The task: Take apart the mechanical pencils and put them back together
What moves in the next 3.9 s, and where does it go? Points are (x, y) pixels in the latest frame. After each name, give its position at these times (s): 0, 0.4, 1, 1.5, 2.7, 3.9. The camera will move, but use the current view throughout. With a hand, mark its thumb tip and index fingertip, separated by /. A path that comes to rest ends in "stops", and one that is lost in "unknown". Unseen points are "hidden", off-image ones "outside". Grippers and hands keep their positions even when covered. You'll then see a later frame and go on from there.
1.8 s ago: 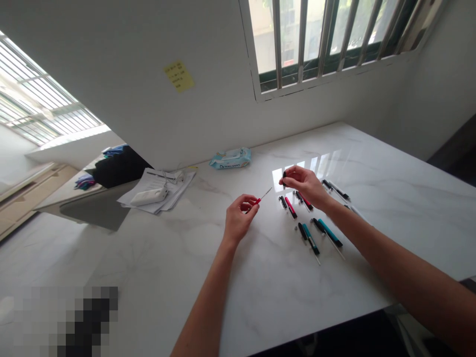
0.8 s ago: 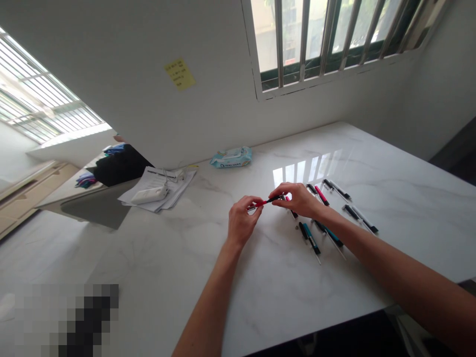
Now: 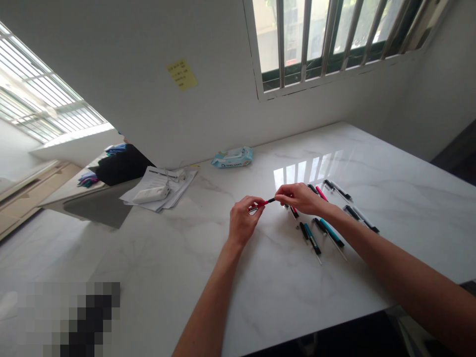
left hand: (264, 206)/(266, 205) (265, 205)/(267, 204) (266, 205)/(268, 205) (267, 205)/(268, 205) (268, 208)/(269, 209) (226, 197)/(223, 193)
right hand: (276, 199)/(277, 202) (275, 202)/(276, 200) (275, 198)/(281, 203) (275, 203)/(278, 201) (272, 199)/(276, 203) (292, 200)/(282, 188)

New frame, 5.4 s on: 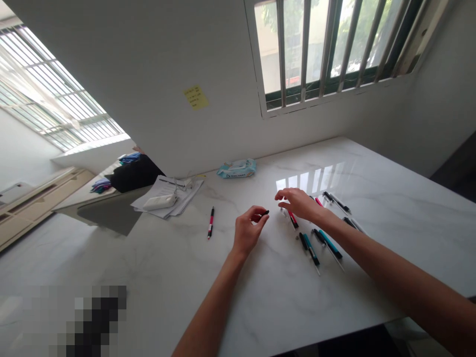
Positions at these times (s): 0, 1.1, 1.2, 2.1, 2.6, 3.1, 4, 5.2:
red pencil barrel: (293, 219) (293, 219) (293, 219) hidden hidden (292, 217) (271, 223) (272, 222)
small metal pencil tip: (281, 208) (273, 213) (272, 213) (273, 216) (265, 210) (256, 203) hidden hidden
left hand: (269, 215)/(268, 214) (270, 217)/(271, 215) (270, 217)/(271, 215) (273, 218)/(271, 217) (273, 216)/(270, 212) (267, 211)/(264, 208) (271, 215)/(271, 214) (279, 221)/(277, 218)
right hand: (279, 205)/(275, 203) (274, 215)/(274, 209) (273, 216)/(274, 210) (274, 216)/(276, 219) (272, 218)/(273, 222) (297, 227)/(281, 199) (277, 234)/(260, 210) (279, 214)/(275, 211)

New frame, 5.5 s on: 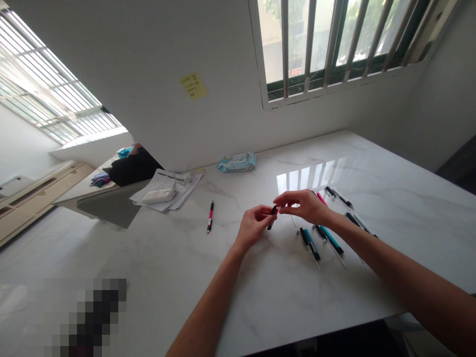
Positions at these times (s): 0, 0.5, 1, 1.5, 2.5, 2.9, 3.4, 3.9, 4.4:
thin pencil lead tube: (294, 221) (294, 221) (294, 221) (294, 221) (294, 221) (292, 216) (296, 188) (284, 188) (270, 200)
left hand: (279, 216)/(278, 213) (273, 211)/(271, 208) (271, 210)/(269, 207) (273, 211)/(270, 208) (276, 213)/(273, 210) (275, 213)/(271, 209) (278, 214)/(274, 211) (280, 216)/(277, 213) (274, 210)/(271, 208)
right hand: (280, 210)/(275, 205) (290, 203)/(286, 204) (287, 209)/(280, 208) (281, 211)/(276, 212) (295, 214)/(291, 218) (289, 215)/(290, 220) (290, 186)/(283, 182) (279, 199)/(276, 202) (283, 203)/(282, 202)

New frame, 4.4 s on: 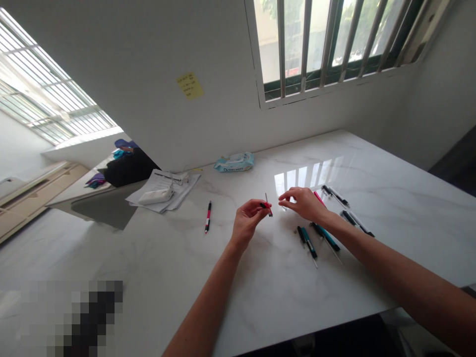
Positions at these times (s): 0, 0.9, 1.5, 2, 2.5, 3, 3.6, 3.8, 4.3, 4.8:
red pencil barrel: (269, 211) (272, 221) (273, 221) (273, 224) (257, 210) (253, 208) (262, 212) stops
black pencil grip: (263, 205) (272, 209) (273, 210) (274, 210) (290, 183) (285, 194) (279, 206) (279, 206) (282, 205) (280, 209)
thin pencil lead tube: (267, 199) (278, 200) (280, 201) (280, 203) (270, 198) (270, 201) hidden hidden hidden hidden
small metal pencil tip: hidden hidden hidden hidden hidden (294, 192) (287, 202) (287, 202) (290, 204) hidden
left hand: (271, 209)/(268, 207) (278, 217)/(276, 214) (279, 218)/(278, 215) (280, 218)/(279, 217) (265, 210)/(264, 206) (258, 209)/(261, 207) (266, 213)/(270, 212) stops
right hand: (280, 202)/(280, 201) (287, 187)/(287, 184) (285, 191)/(284, 185) (275, 215)/(273, 212) (291, 184)/(287, 181) (286, 198)/(279, 196) (279, 209)/(276, 207) (278, 210)/(276, 208) (280, 209)/(278, 207) (277, 211)/(275, 213)

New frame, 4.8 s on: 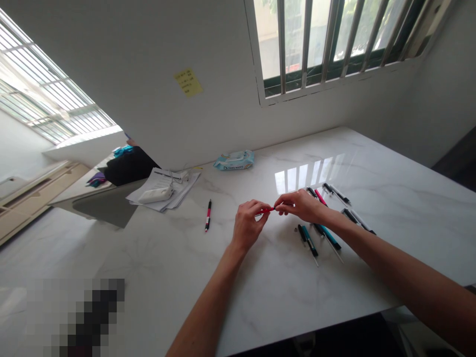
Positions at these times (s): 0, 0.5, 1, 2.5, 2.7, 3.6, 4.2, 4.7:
red pencil barrel: (264, 210) (260, 211) (260, 209) (262, 211) (262, 210) (268, 214) (220, 211) (213, 210)
black pencil grip: (280, 207) (275, 205) (274, 207) (274, 205) (274, 205) (273, 208) (218, 194) (213, 199)
left hand: (269, 212)/(272, 211) (267, 211)/(269, 205) (267, 210)/(269, 209) (269, 211)/(270, 209) (269, 211)/(270, 210) (272, 215)/(274, 211) (221, 203)/(218, 198) (214, 206)/(213, 204)
right hand: (277, 209)/(275, 211) (279, 207)/(278, 206) (277, 204)/(282, 212) (278, 205)/(281, 204) (279, 206)/(281, 204) (276, 205)/(278, 204) (280, 199)/(275, 197) (294, 185)/(289, 185)

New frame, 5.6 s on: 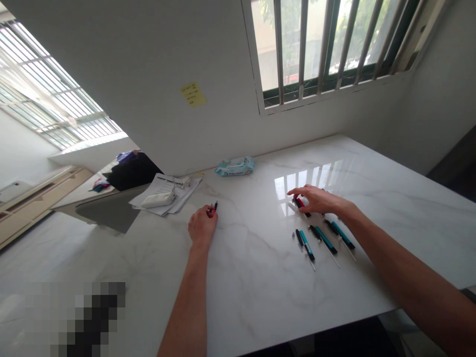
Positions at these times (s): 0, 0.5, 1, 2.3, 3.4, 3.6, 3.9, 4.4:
black pencil grip: (297, 203) (271, 211) (268, 210) (270, 211) (269, 212) (270, 212) (268, 211) (250, 203)
left hand: (213, 213)/(214, 211) (278, 217)/(272, 212) (270, 214)/(269, 210) (271, 214)/(270, 213) (271, 215)/(271, 213) (271, 214)/(271, 213) (269, 212)/(267, 208) (256, 204)/(252, 196)
right hand: (301, 209)/(288, 195) (273, 220)/(261, 208) (291, 198)/(288, 195) (277, 210)/(275, 205) (277, 209)/(278, 214) (278, 209)/(281, 216) (273, 212)/(280, 224) (302, 211)/(292, 191)

